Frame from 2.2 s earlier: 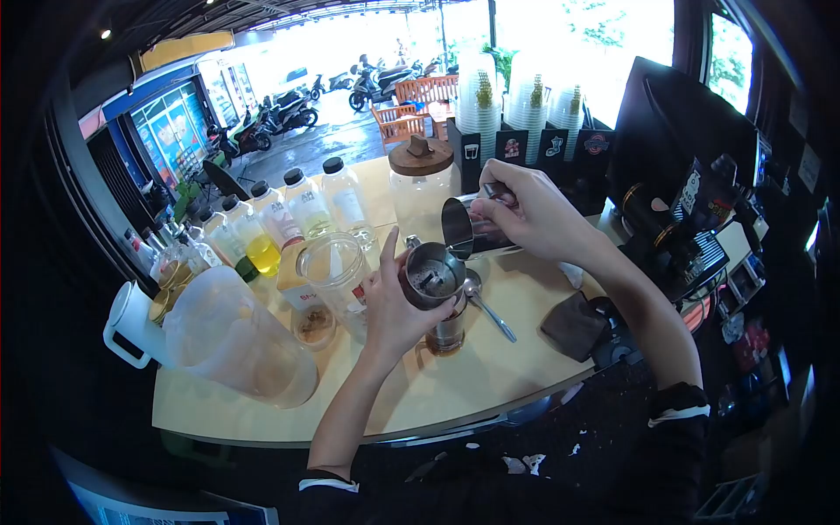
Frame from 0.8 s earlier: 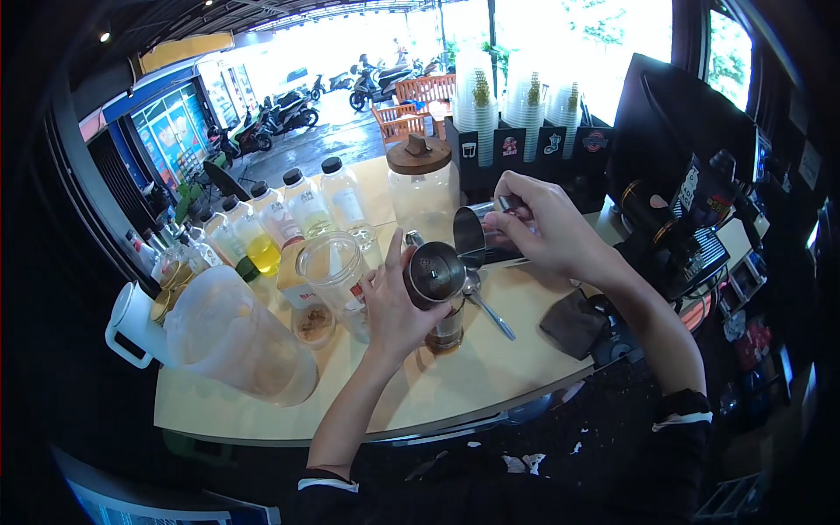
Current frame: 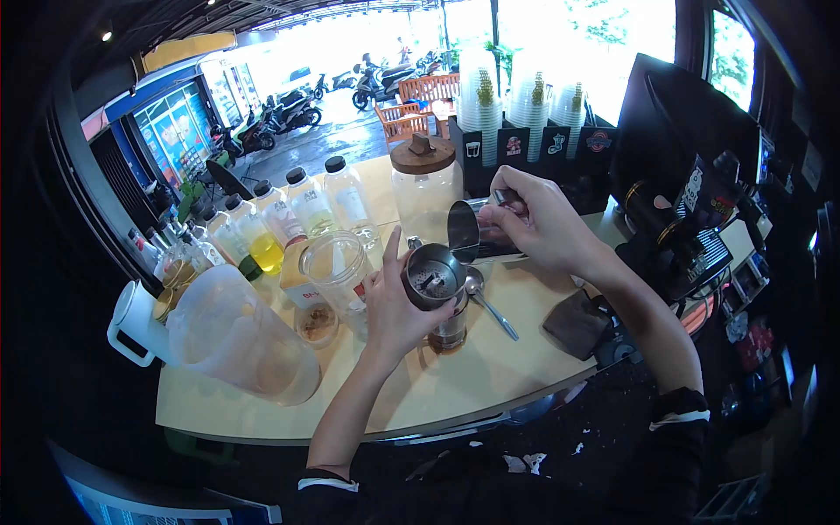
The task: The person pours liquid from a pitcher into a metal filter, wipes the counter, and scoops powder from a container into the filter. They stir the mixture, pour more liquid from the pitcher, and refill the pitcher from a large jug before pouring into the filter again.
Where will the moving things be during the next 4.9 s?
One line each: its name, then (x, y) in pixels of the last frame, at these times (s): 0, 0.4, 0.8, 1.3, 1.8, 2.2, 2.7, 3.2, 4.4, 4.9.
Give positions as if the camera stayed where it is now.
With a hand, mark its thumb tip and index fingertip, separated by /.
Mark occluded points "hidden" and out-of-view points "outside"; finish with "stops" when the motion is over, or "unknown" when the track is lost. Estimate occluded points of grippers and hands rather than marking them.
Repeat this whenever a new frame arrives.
small steel pitcher: (482, 228) (464, 227) (494, 222) (529, 269) (528, 275) stops
metal drip coffee filter: (433, 277) (437, 281) (434, 268) (434, 256) (441, 274) (440, 279) stops
left hand: (451, 300)/(395, 224) (456, 300)/(392, 226) (454, 289)/(389, 213) (456, 280)/(392, 200) (464, 292)/(400, 221) (462, 299)/(401, 228) (461, 301)/(402, 227) (459, 308)/(406, 232) (461, 307)/(404, 236) (457, 311)/(398, 246)
right hand: (488, 205)/(504, 201) (467, 205)/(478, 196) (500, 186)/(512, 191) (544, 240)/(549, 249) (552, 255)/(552, 262) (549, 266)/(549, 275) (547, 271)/(548, 281) stops

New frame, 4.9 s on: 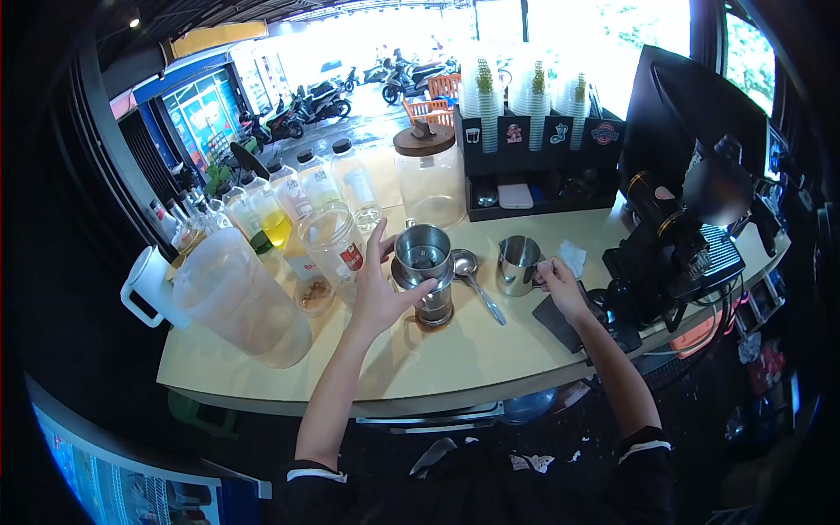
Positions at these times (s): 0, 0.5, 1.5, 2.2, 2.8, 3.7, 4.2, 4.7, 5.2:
metal drip coffee filter: (423, 257) (423, 256) (423, 256) (423, 256) (413, 221) (402, 229) (400, 234) (418, 252) (420, 258)
glass mug: (433, 306) (433, 306) (433, 306) (431, 302) (418, 279) (414, 285) (414, 290) (428, 301) (429, 303)
dark gray cloth: (555, 320) (555, 320) (558, 313) (474, 328) (456, 316) (464, 307) (437, 348) (540, 326) (551, 312)
left hand: (434, 283)/(381, 216) (414, 297)/(370, 242) (396, 304)/(380, 277) (392, 262)/(411, 269) (373, 235)/(393, 248) (368, 245)/(384, 237) (368, 253)/(383, 253) (387, 264)/(400, 272) (388, 265)/(403, 269)
right hand: (540, 259)/(537, 269) (538, 260)/(539, 265) (559, 323)/(562, 313) (480, 323)/(484, 314) (456, 300)/(454, 289) (438, 324)/(436, 301) (430, 377)/(417, 360) (534, 349)/(535, 341) (543, 323)/(545, 310)

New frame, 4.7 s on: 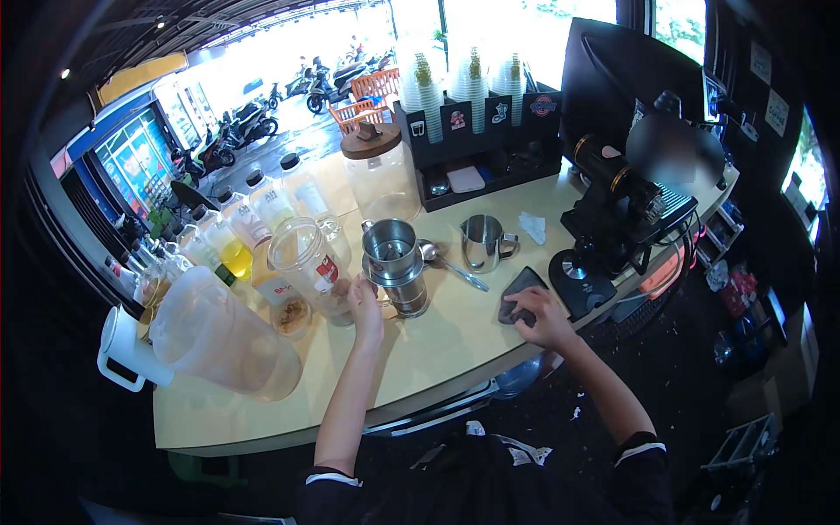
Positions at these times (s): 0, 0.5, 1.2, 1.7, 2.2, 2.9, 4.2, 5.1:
clear powder jar with red label: (312, 266) (312, 266) (312, 266) (312, 266) (312, 285) (322, 316) (331, 295) (330, 307)
white plastic spoon: hidden hidden hidden hidden (328, 298) hidden (338, 314) (332, 299)
left hand: (360, 269)/(374, 275) (361, 270)/(377, 270) (376, 296)/(356, 274) (346, 310)/(315, 290) (352, 298)/(301, 275) (341, 302)/(294, 289) (352, 304)/(299, 285) (354, 304)/(296, 286)
right hand: (520, 318)/(519, 311) (521, 292)/(520, 280) (423, 279)/(430, 233) (381, 266)/(395, 200) (312, 255)/(309, 255) (332, 331)/(322, 320) (358, 304)/(358, 300) (354, 287)/(358, 278)

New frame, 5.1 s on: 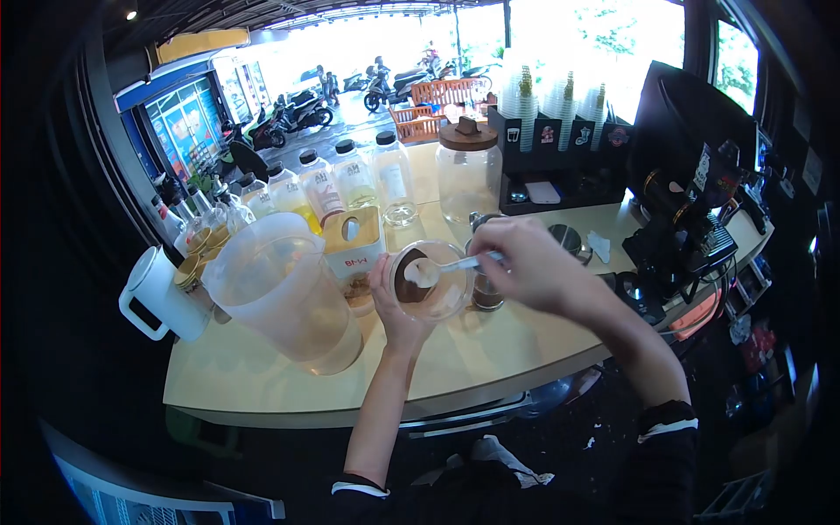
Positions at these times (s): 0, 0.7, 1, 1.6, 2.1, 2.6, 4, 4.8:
clear powder jar with red label: (425, 281) (414, 288) (421, 276) (425, 257) (427, 256) (405, 247) stops
white plastic spoon: (446, 268) (424, 293) (414, 304) (464, 256) (465, 239) (502, 213) (530, 220) (536, 217)
left hand: (443, 285)/(388, 255) (425, 277)/(385, 258) (436, 282)/(382, 256) (427, 286)/(379, 251) (425, 288)/(380, 253) (437, 286)/(381, 259) (445, 285)/(401, 256) (446, 284)/(402, 254)
right hand: (487, 255)/(487, 248) (439, 316)/(435, 306) (443, 310)/(438, 306) (490, 250)/(482, 250) (507, 231)/(497, 229) (542, 206)/(534, 205) (562, 217)/(556, 216) (569, 211)/(563, 210)

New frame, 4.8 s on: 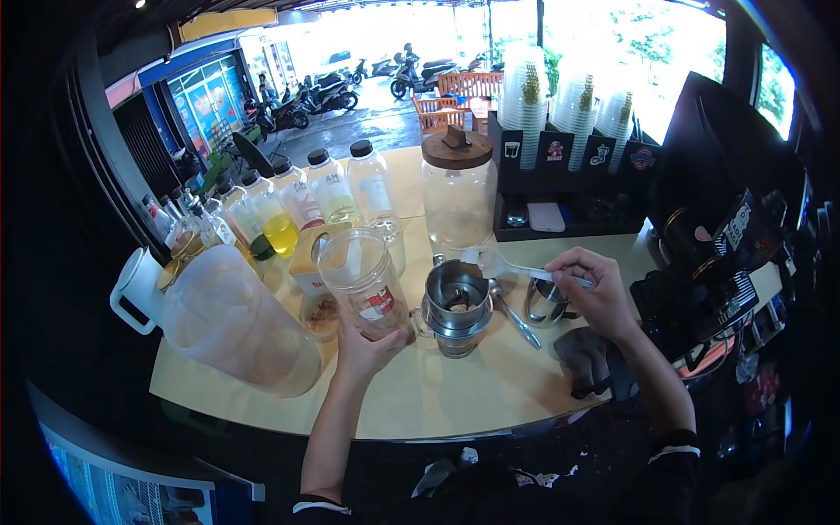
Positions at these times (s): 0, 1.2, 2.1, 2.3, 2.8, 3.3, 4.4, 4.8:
small steel pitcher: (547, 299) (547, 299) (547, 299) (547, 299) (547, 299) (549, 295) (542, 262) (510, 252)
white plastic spoon: (514, 268) (492, 293) (371, 262) hidden hidden hidden hidden hidden
left hand: (404, 328)/(362, 288) (403, 328)/(359, 287) (393, 315)/(330, 270) (385, 305)/(330, 255) (373, 322)/(328, 285) (475, 327)/(423, 269) (469, 326)/(434, 277) (469, 326)/(434, 276)
right hand: (555, 270)/(548, 267) (542, 298)/(534, 292) (393, 242)/(381, 243) (374, 249)/(365, 252) (467, 228)/(467, 207) (574, 304)/(579, 302) (567, 235)/(572, 238) (520, 221)/(534, 224)

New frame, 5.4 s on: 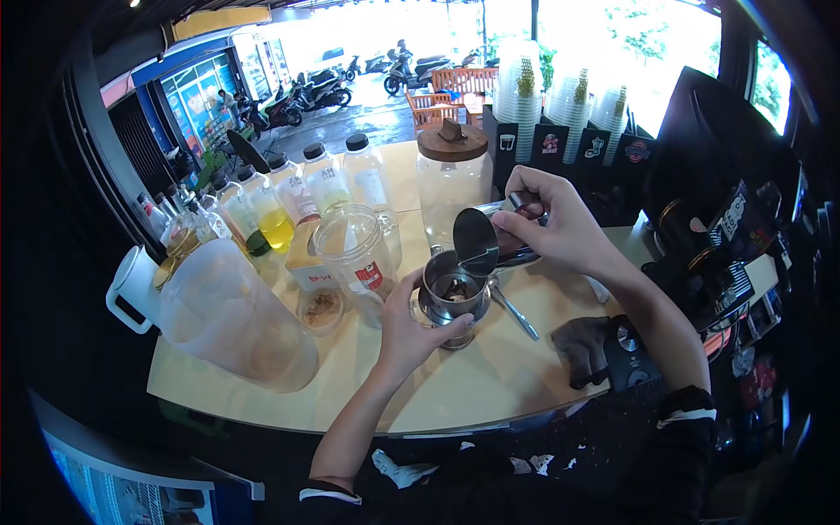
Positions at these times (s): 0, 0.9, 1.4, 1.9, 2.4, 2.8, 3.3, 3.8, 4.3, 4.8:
small steel pitcher: (496, 238) (511, 241) (521, 236) (513, 234) (512, 230) (519, 240) (482, 242) (508, 246) (549, 263) (542, 267)
right hand: (496, 215)/(525, 209) (495, 219)/(517, 211) (498, 210)/(516, 201) (498, 211)/(518, 197) (500, 201)/(522, 197) (506, 207)/(527, 198) (477, 204)/(496, 194) (502, 209)/(523, 203) (555, 231)/(565, 236) (558, 248)/(562, 254)

